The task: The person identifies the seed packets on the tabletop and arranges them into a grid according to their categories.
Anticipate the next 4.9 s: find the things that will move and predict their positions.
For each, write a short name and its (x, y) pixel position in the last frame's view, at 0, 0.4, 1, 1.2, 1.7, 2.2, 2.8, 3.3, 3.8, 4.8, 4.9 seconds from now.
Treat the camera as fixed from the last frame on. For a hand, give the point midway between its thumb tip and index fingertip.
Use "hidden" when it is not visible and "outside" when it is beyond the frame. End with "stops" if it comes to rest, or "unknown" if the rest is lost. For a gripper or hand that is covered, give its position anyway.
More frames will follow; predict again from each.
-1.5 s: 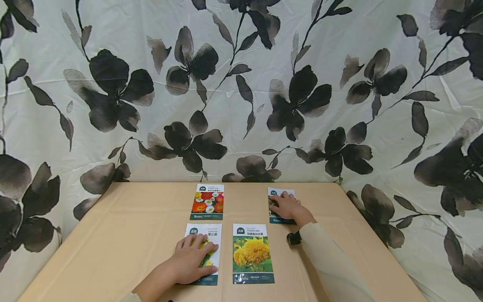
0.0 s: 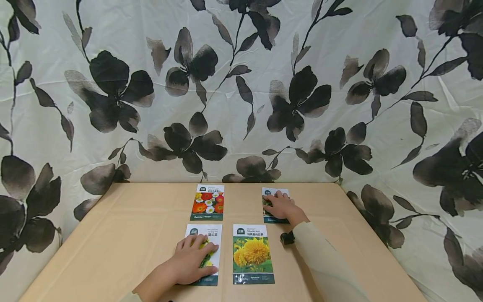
green seed packet with red fruit picture: (276, 206) (275, 206) (272, 205) (270, 204) (267, 204) (264, 204) (262, 203) (260, 203) (258, 203) (255, 203) (254, 203)
right hand: (263, 203) (261, 203) (257, 203) (256, 203) (253, 202) (250, 202) (247, 202) (245, 201) (244, 201) (240, 201) (240, 201)

